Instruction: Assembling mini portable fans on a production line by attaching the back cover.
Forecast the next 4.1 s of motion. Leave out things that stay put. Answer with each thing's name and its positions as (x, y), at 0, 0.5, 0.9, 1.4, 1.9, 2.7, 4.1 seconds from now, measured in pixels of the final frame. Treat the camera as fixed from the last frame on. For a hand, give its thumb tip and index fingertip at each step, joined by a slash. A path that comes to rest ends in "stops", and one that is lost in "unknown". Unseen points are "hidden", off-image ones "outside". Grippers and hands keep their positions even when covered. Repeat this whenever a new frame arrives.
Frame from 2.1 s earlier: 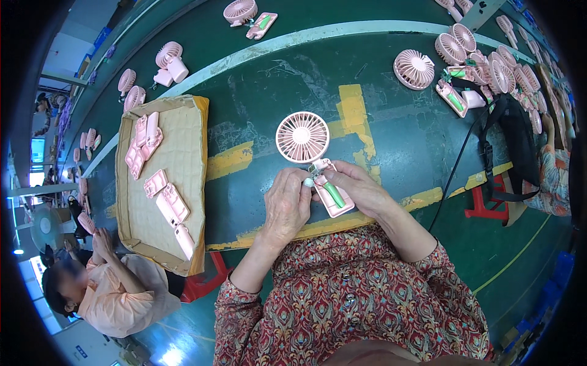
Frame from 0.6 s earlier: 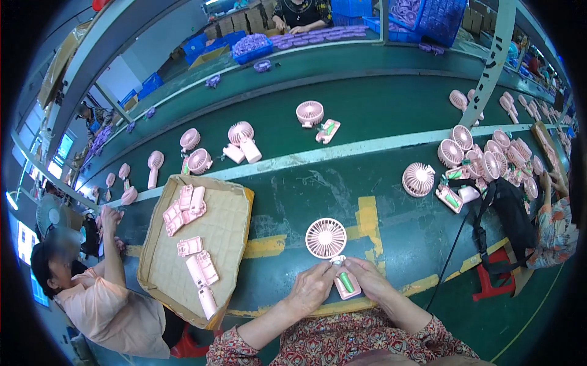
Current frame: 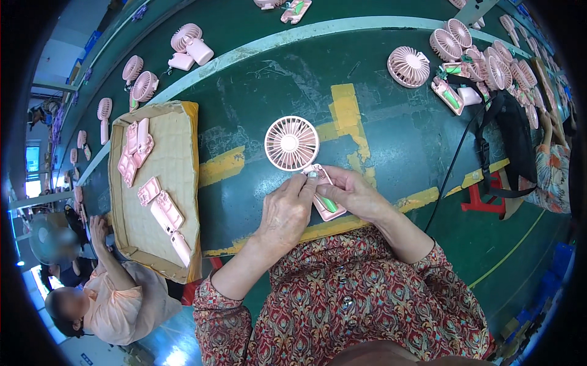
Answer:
pink mini fan: (306, 167) (302, 162) (309, 163) (311, 156) (314, 157) (315, 156) (310, 162)
pink back cover: (171, 210) (171, 210) (171, 210) (215, 201) (279, 188) (310, 190) (314, 186)
left hand: (306, 198)/(311, 179) (306, 193)/(314, 180) (261, 187)/(253, 162) (160, 208)/(154, 203) (279, 204)/(256, 178) (317, 209)/(290, 177) (325, 214)/(298, 181)
right hand: (317, 188)/(306, 175) (317, 185)/(303, 170) (328, 166)/(314, 169) (324, 163)/(310, 165) (325, 165)/(311, 166) (322, 172)/(307, 166) (312, 186)/(303, 168)

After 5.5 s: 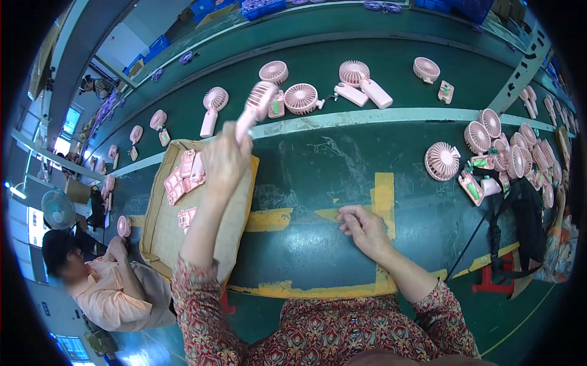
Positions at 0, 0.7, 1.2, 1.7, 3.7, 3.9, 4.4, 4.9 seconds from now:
pink mini fan: (254, 110) (258, 97) stops
pink mini fan: (274, 86) (282, 84) (304, 155) (334, 242) (352, 243) stops
pink back cover: (244, 127) (254, 111) stops
left hand: (244, 135)/(236, 134) (286, 109)/(282, 114) (305, 184)/(311, 180) (315, 217)/(296, 189) (350, 261)/(351, 257) (351, 266)/(349, 251) (341, 254)/(343, 249) (340, 260)/(344, 248)
right hand: (348, 215)/(343, 212) (346, 218)/(339, 215) (350, 219)/(344, 208) (351, 250)/(343, 251) (355, 249)/(348, 255) (353, 250)/(348, 251) (366, 239)/(346, 246) (364, 241)/(347, 245)

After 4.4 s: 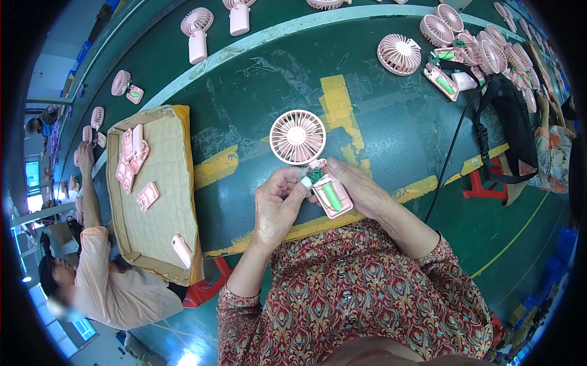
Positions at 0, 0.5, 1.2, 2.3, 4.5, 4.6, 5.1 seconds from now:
left hand: (306, 182)/(308, 175) (307, 189)/(308, 174) (302, 186)/(306, 177) (302, 183)/(301, 179) (319, 187)/(321, 178) (315, 187)/(319, 178) (214, 184)/(207, 163)
right hand: (331, 158)/(312, 171) (329, 160)/(313, 169) (329, 160)/(311, 168) (326, 165)/(310, 171) (322, 187)/(312, 169) (322, 188)/(312, 168) (329, 166)/(316, 167)

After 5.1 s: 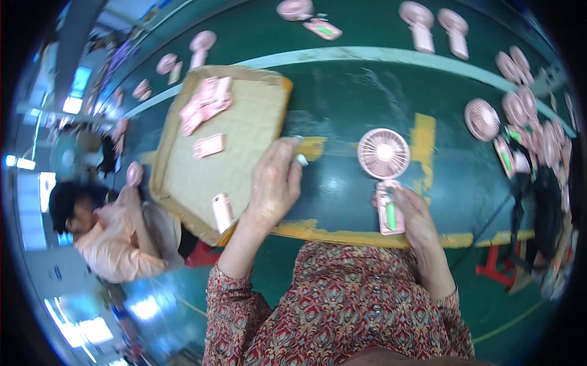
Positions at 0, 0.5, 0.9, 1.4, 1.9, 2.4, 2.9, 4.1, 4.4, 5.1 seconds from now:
pink mini fan: (386, 178) (389, 175) (396, 177) (400, 176) (403, 172) (403, 173) (400, 175) (425, 119) (322, 12) (321, 8)
pink mini fan: (307, 17) (307, 17) (307, 17) (307, 17) (307, 17) (307, 17) (307, 17) (307, 17) (307, 17) (417, 15)
pink back cover: (208, 145) (261, 155) (322, 168) (345, 189) (379, 202) (385, 200) (387, 198) (399, 140) (315, 21) (321, 20)
left hand: (293, 163)/(297, 142) (205, 146)/(203, 136) (305, 163)/(296, 143) (335, 207)/(327, 184) (373, 223)/(363, 185) (378, 222)/(364, 186) (378, 228)/(367, 185) (376, 143)/(378, 147) (308, 33)/(296, 24) (319, 38)/(304, 26)
right hand: (396, 190)/(382, 187) (392, 186)/(379, 182) (395, 186)/(381, 185) (393, 187)/(380, 184) (393, 190)/(380, 180) (388, 208)/(376, 178) (381, 199)/(377, 180) (414, 163)/(411, 144) (470, 92)/(476, 86) (414, 40)/(417, 43)

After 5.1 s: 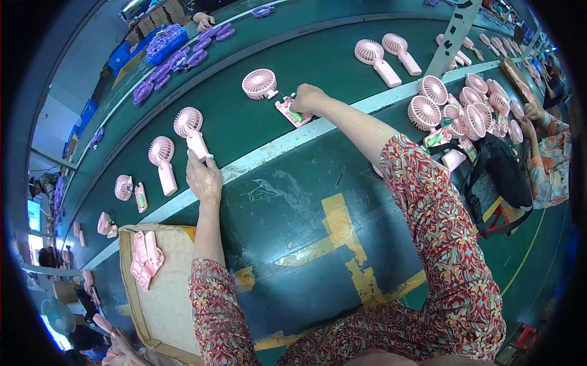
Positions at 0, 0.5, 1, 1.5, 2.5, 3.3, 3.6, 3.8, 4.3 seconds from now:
pink mini fan: (193, 133) (200, 143) stops
pink mini fan: (275, 96) (301, 174) (316, 262) (294, 275) (317, 298) (322, 280) stops
pink back cover: (197, 146) (207, 159) stops
left hand: (208, 159)/(190, 151) (241, 165)/(219, 156) (317, 240)/(289, 199) (272, 284)/(250, 263) (300, 290)/(284, 266) (327, 298)/(326, 294) (323, 300)/(323, 293) (326, 302)/(324, 290) (319, 299)/(318, 294)
right hand: (294, 109)/(299, 108) (322, 172)/(327, 170) (335, 279)/(344, 258) (339, 279)/(343, 268) (332, 310)/(322, 306) (332, 286)/(324, 288) (331, 282)/(325, 284) (331, 283)/(326, 284) (333, 286)/(324, 287)

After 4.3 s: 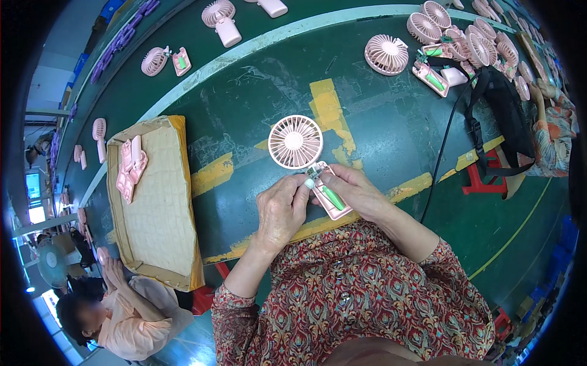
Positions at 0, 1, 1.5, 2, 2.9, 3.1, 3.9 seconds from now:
pink mini fan: (310, 165) (307, 167) (308, 168) (307, 166) (323, 155) (322, 156) (317, 152)
pink back cover: (136, 149) (136, 149) (136, 149) (136, 149) (136, 149) (136, 149) (152, 174)
left hand: (306, 186)/(305, 181) (303, 190)/(304, 184) (308, 199)/(313, 178) (308, 197)/(320, 176) (172, 178)/(165, 165) (149, 171)/(141, 161) (144, 189)/(135, 172)
right hand: (323, 173)/(312, 178) (326, 170)/(313, 177) (321, 184)/(311, 179) (321, 187)/(313, 179) (329, 160)/(321, 163) (329, 161)/(322, 162) (323, 161)/(315, 161)

